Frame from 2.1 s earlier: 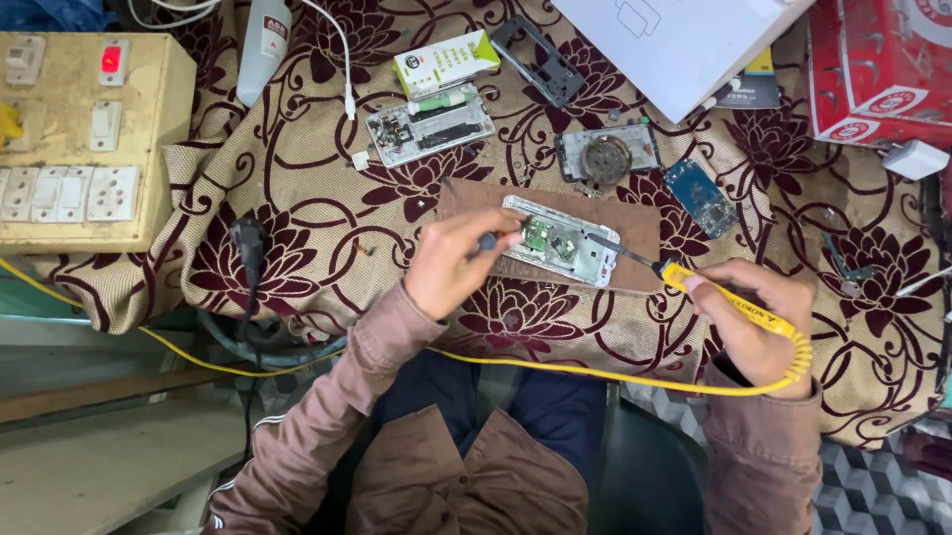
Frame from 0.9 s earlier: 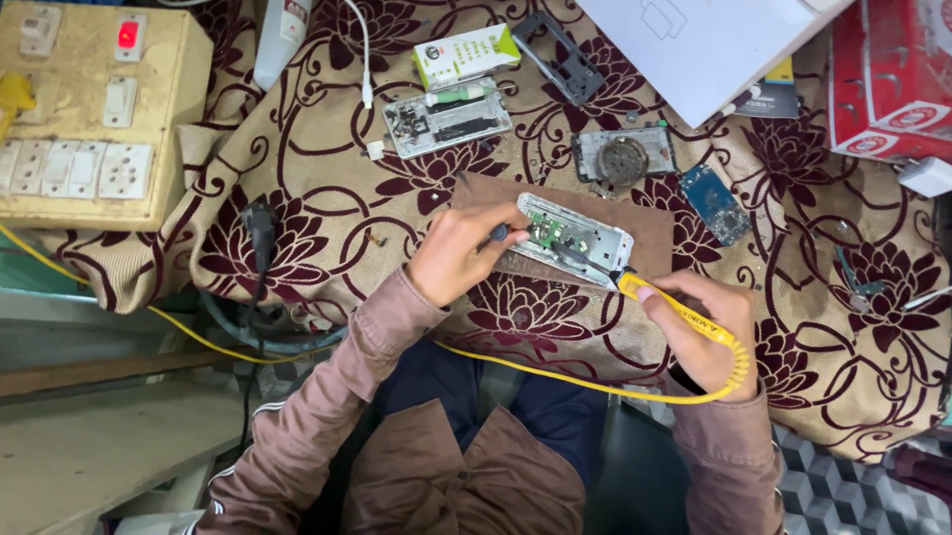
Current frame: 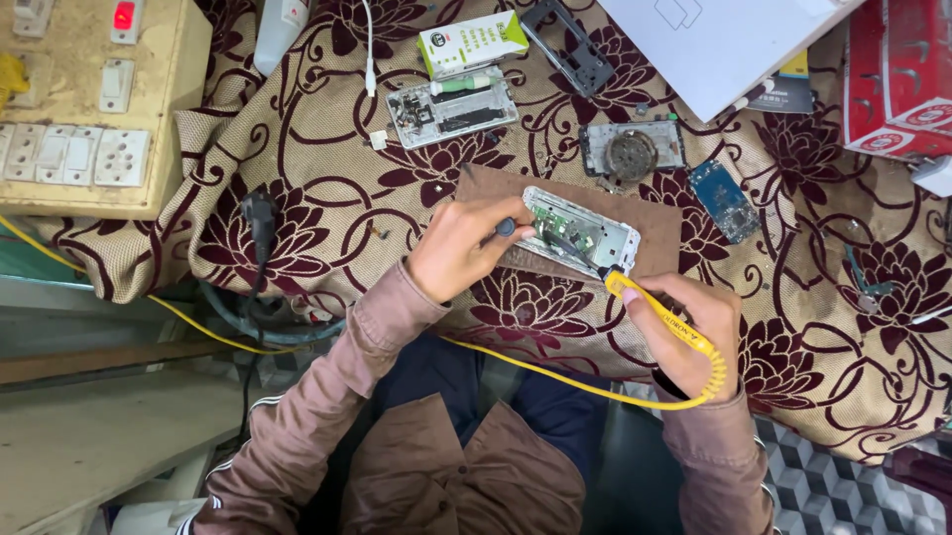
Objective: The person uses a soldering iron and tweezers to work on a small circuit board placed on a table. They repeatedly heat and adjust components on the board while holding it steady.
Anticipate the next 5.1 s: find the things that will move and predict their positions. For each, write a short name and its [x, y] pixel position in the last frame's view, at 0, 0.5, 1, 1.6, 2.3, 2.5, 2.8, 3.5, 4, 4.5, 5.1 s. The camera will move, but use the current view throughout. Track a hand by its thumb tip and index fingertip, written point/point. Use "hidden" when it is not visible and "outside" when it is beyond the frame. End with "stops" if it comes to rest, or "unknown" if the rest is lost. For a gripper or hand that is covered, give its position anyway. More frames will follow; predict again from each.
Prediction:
yellow soldering iron: [637, 297] [623, 298] [630, 295] [624, 297] [636, 295] [643, 297] [700, 298] stops
dark blue-handled tweezers: [512, 227] [511, 226] [509, 223] [508, 224] [507, 231] [508, 235] [524, 246] [550, 272] stops
left hand: [529, 233]/[525, 219] [528, 233]/[526, 216] [529, 230]/[523, 216] [526, 231]/[522, 214] [525, 237]/[521, 223] [527, 241]/[523, 229] [544, 252]/[543, 239] [551, 277]/[568, 257] stops
right hand: [630, 295]/[633, 288] [611, 308]/[615, 292] [623, 289]/[622, 297] [615, 298]/[613, 292] [631, 291]/[622, 299] [639, 290]/[629, 300] [702, 295]/[690, 299] [706, 292]/[694, 292] stops

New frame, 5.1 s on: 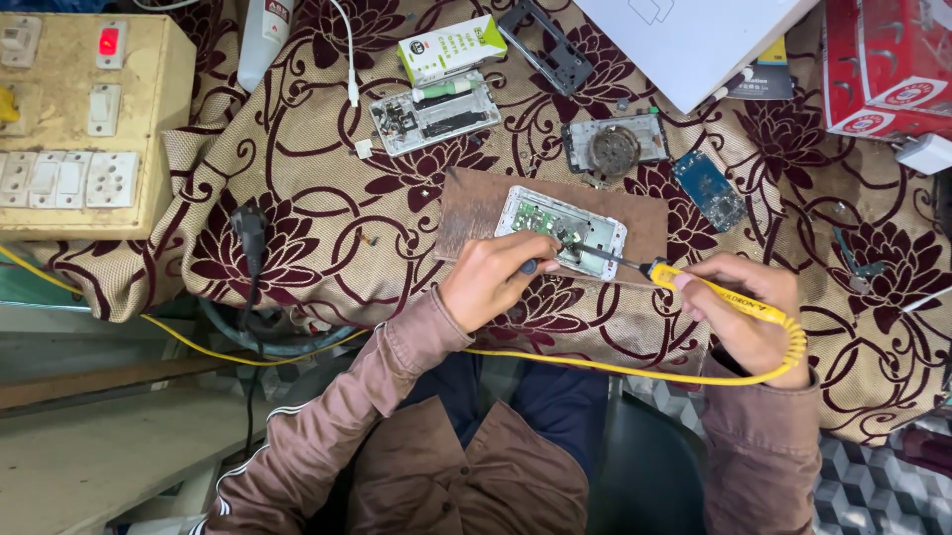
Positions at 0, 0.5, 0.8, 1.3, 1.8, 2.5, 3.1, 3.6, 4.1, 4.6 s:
yellow soldering iron: [689, 284] [690, 283] [689, 285] [690, 284] [693, 286] [691, 289] [696, 286] [650, 278] [639, 283] [636, 280]
dark blue-handled tweezers: [534, 265] [534, 264] [535, 264] [534, 264] [533, 264] [534, 264] [534, 260] [494, 225] stops
left hand: [533, 271]/[553, 246] [530, 270]/[550, 247] [532, 271]/[550, 247] [532, 269]/[548, 248] [531, 270]/[547, 247] [540, 271]/[553, 249] [552, 265]/[549, 249] [513, 229]/[507, 213] stops
right hand: [686, 284]/[678, 280] [687, 285]/[681, 281] [688, 288]/[682, 285] [689, 287]/[680, 283] [688, 286]/[681, 284] [686, 289]/[680, 288] [691, 285]/[683, 285] [644, 280]/[640, 270] [633, 286]/[630, 270] [633, 279]/[625, 280]

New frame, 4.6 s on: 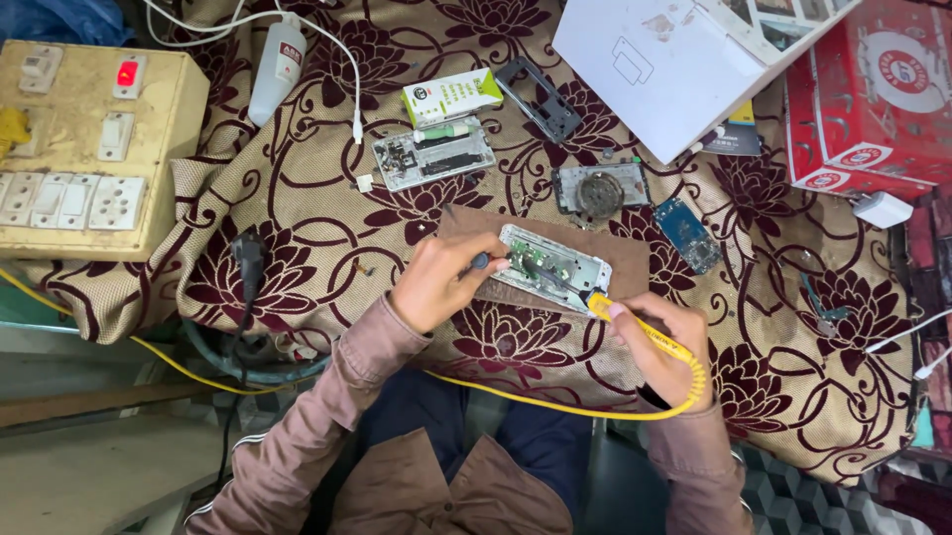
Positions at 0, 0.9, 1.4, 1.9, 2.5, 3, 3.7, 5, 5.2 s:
yellow soldering iron: [619, 315] [612, 311] [606, 316] [609, 314] [618, 315] [599, 326] stops
right hand: [616, 314]/[609, 314] [610, 309]/[600, 313] [598, 317]/[596, 310] [603, 313]/[598, 317] [618, 308]/[608, 317] [596, 326]/[598, 317] [583, 329]/[585, 319] [587, 324]/[590, 318] [591, 325]/[593, 319]

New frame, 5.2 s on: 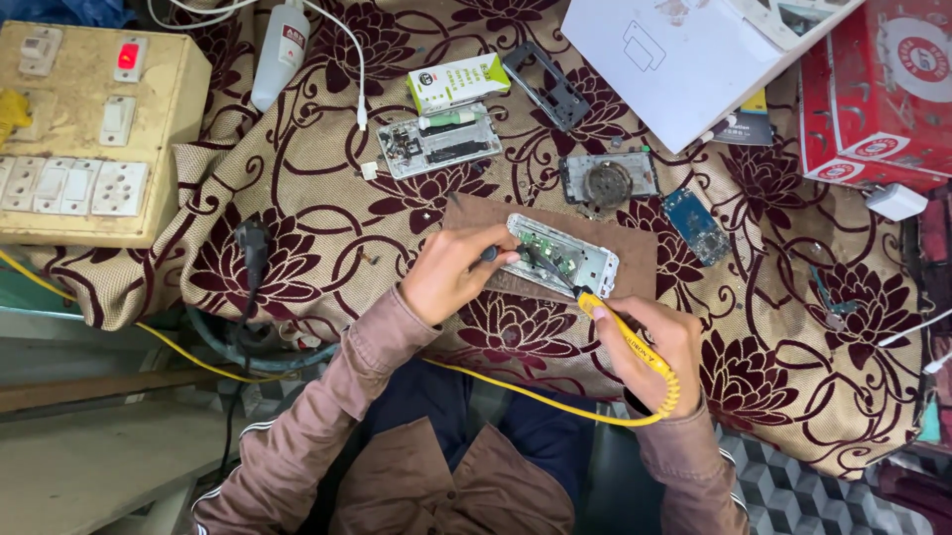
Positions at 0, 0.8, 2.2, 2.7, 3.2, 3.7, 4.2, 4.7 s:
yellow soldering iron: [604, 317] [603, 317] [610, 318] [613, 310] [628, 310] [667, 321] stops
dark blue-handled tweezers: [494, 253] [494, 254] [505, 262] [500, 256] [506, 266] [531, 290] stops
left hand: [514, 259]/[510, 241] [511, 260]/[511, 239] [519, 265]/[517, 251] [516, 260]/[514, 248] [521, 268]/[522, 255] [544, 293]/[551, 278] [544, 291]/[545, 274] [547, 289]/[545, 273]
right hand: [600, 315]/[602, 309] [595, 320]/[598, 313] [606, 316]/[609, 312] [610, 306]/[610, 311] [625, 306]/[620, 307] [661, 317]/[659, 317] [665, 319]/[664, 318] [671, 314]/[670, 314]

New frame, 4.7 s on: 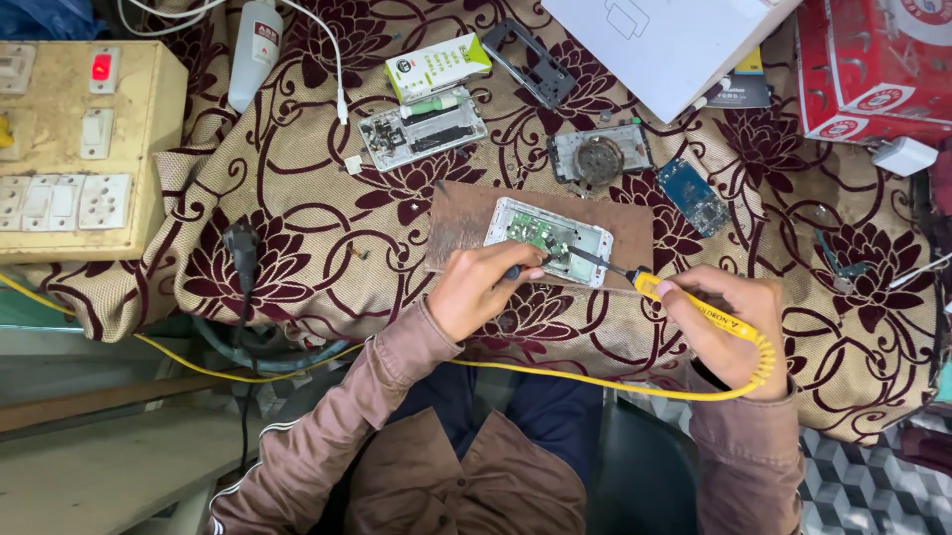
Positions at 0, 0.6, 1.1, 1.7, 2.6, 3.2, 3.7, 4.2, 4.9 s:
yellow soldering iron: [671, 296] [662, 295] [666, 295] [670, 290] [638, 289] [627, 291] [623, 292] [617, 294] [625, 293]
dark blue-handled tweezers: [519, 269] [518, 268] [518, 267] [508, 256] [498, 251] stops
left hand: [538, 274]/[535, 258] [537, 272]/[536, 255] [537, 271]/[535, 257] [531, 257]/[529, 244] [516, 253]/[514, 238] stops
right hand: [668, 292]/[667, 293] [657, 291]/[658, 298] [662, 292]/[662, 293] [661, 291]/[657, 287] [629, 285]/[634, 278] [623, 302]/[619, 277] [614, 293]/[618, 293] [609, 303]/[614, 307] [619, 297]/[621, 291]

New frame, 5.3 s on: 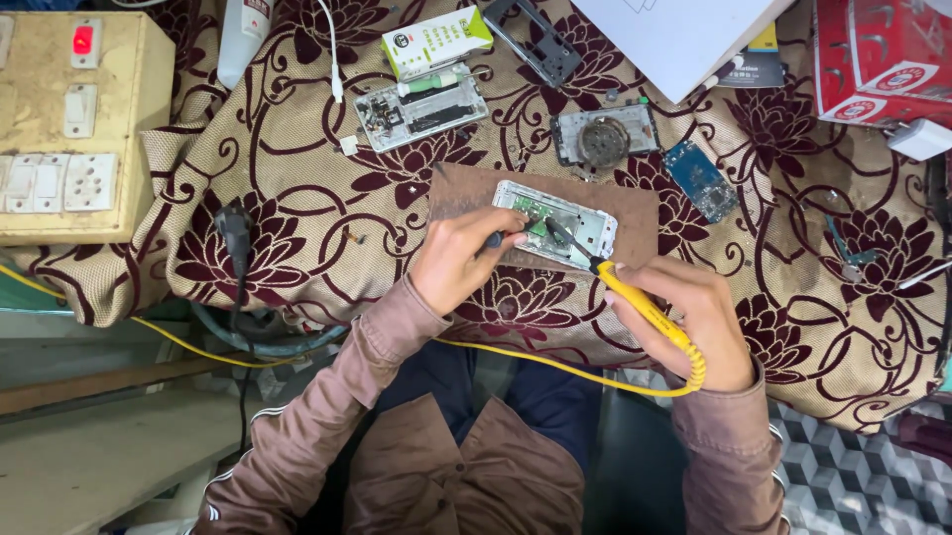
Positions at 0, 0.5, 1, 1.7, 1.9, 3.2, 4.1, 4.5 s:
yellow soldering iron: [625, 287] [628, 283] [612, 290] [608, 292] [611, 289] [662, 283] [666, 290] [669, 291]
dark blue-handled tweezers: [500, 238] [497, 237] [497, 237] [497, 234] [497, 236] [497, 238] [523, 261] [521, 259]
left hand: [519, 239]/[517, 224] [519, 237]/[515, 223] [518, 236]/[514, 222] [518, 237]/[515, 222] [517, 236]/[513, 221] [518, 239]/[515, 224] [541, 265]/[542, 248] [538, 261]/[541, 243]
right hand: [616, 301]/[618, 281] [622, 280]/[627, 296] [605, 305]/[605, 281] [599, 304]/[602, 288] [603, 295]/[607, 287] [658, 279]/[658, 282] [659, 290]/[664, 286] [661, 290]/[667, 287]

